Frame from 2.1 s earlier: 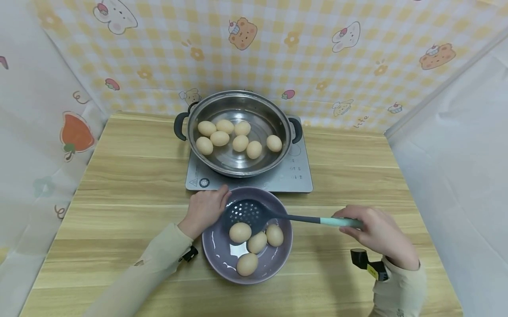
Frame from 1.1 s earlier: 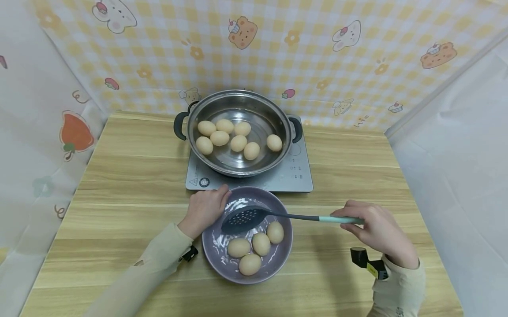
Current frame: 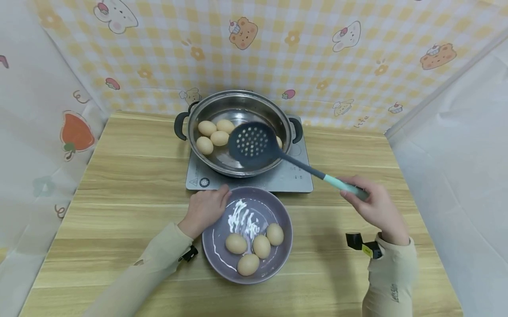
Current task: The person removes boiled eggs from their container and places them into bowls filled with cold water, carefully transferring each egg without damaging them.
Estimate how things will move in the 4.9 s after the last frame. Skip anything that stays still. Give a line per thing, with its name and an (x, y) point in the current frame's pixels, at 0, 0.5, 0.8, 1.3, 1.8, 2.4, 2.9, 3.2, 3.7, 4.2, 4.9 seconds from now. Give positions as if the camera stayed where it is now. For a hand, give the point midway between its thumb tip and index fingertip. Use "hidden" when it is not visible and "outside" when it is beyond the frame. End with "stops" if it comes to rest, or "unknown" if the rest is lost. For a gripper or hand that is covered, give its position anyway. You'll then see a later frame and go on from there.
gray slotted spoon with mint handle: (294, 161) (291, 151) (285, 160) (274, 168) (274, 167) (272, 168) (274, 169) (283, 170) (303, 189) (305, 215) (296, 216)
light brown egg: (251, 151) (251, 151) (239, 161) (233, 166) (233, 164) (228, 159) (229, 155) (236, 154) (253, 176) (254, 213) (250, 224)
right hand: (338, 188) (329, 175) (323, 180) (313, 185) (312, 186) (307, 188) (309, 187) (320, 190) (346, 211) (350, 233) (340, 230)

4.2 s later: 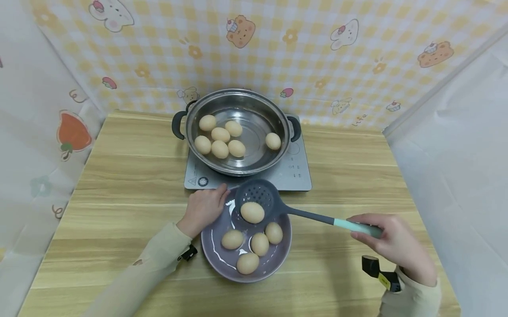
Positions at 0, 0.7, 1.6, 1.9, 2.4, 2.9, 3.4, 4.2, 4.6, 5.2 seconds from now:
gray slotted spoon with mint handle: (303, 214) (295, 215) (292, 214) (291, 213) (293, 211) (291, 182) (276, 154) (275, 167) (275, 165) (270, 167)
light brown egg: (252, 212) (249, 223) (249, 228) (238, 237) stops
light brown egg: (237, 149) (237, 149) (237, 149) (237, 149) (237, 149) (237, 149) (237, 149) (235, 165) (233, 163) (228, 159)
right hand: (348, 232) (339, 229) (336, 226) (333, 223) (339, 223) (335, 203) (314, 180) (315, 186) (313, 183) (304, 184)

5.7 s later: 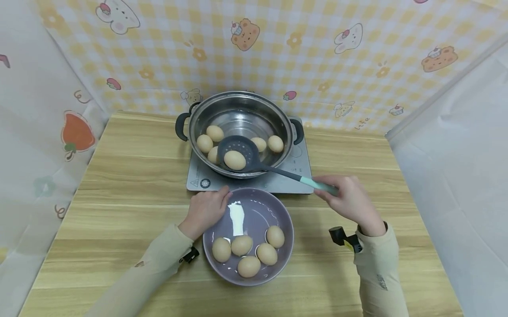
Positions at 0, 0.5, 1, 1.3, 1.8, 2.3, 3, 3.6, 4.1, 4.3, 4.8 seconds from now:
gray slotted spoon with mint handle: (276, 171) (294, 181) (302, 210) (299, 219) (293, 220) (298, 219) (301, 223) (305, 216) (299, 172) (290, 159) (285, 162)
light brown egg: (235, 159) (245, 168) (250, 207) (250, 224) (249, 228) (257, 229) (263, 235) (257, 222) stops
right hand: (312, 187) (335, 203) (349, 230) (346, 236) (337, 235) (343, 233) (350, 231) (354, 225) (346, 198) (336, 184) (324, 180)

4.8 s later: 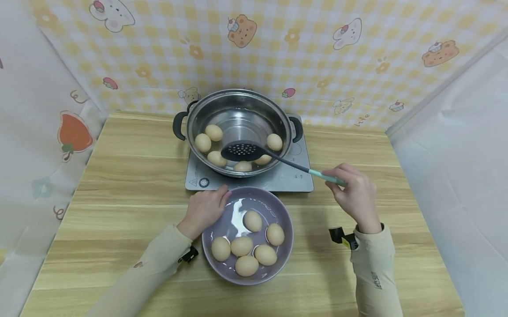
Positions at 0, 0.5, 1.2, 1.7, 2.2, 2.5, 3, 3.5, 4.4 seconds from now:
gray slotted spoon with mint handle: (283, 160) (281, 167) (275, 168) (275, 168) (279, 170) (292, 175) (303, 203) (303, 217) (302, 221)
light brown egg: (243, 166) (240, 167) (232, 161) (230, 161) (233, 157) (241, 162) (248, 195) (250, 221) (258, 230)
right hand: (324, 178) (322, 183) (314, 185) (311, 185) (316, 187) (333, 195) (349, 224) (351, 236) (351, 237)

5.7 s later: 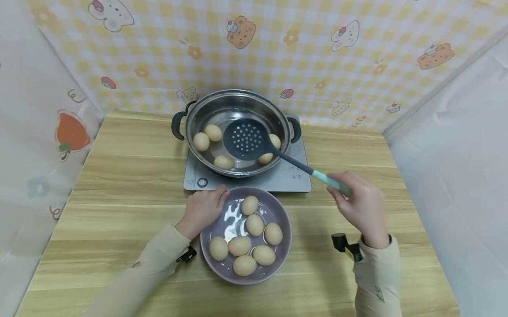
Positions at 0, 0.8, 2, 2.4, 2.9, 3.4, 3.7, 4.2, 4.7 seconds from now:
gray slotted spoon with mint handle: (286, 158) (265, 164) (265, 168) (277, 168) (302, 195) (295, 219) (292, 217) (292, 217) (295, 212)
light brown egg: (224, 162) (227, 164) (222, 158) (231, 155) (249, 182) (243, 224) (242, 225) (245, 231) (256, 230)
right hand: (327, 183) (305, 181) (301, 184) (316, 188) (344, 217) (342, 234) (339, 232) (334, 229) (341, 227)

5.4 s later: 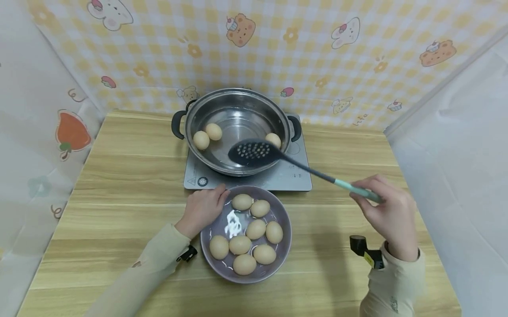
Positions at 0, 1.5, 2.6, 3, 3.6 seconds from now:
gray slotted spoon with mint handle: (303, 167) (276, 164) (271, 167) (281, 168) (306, 185)
light brown egg: hidden (238, 165) (229, 160) (237, 157) (258, 170)
right hand: (351, 192) (316, 182) (308, 183) (319, 187) (348, 207)

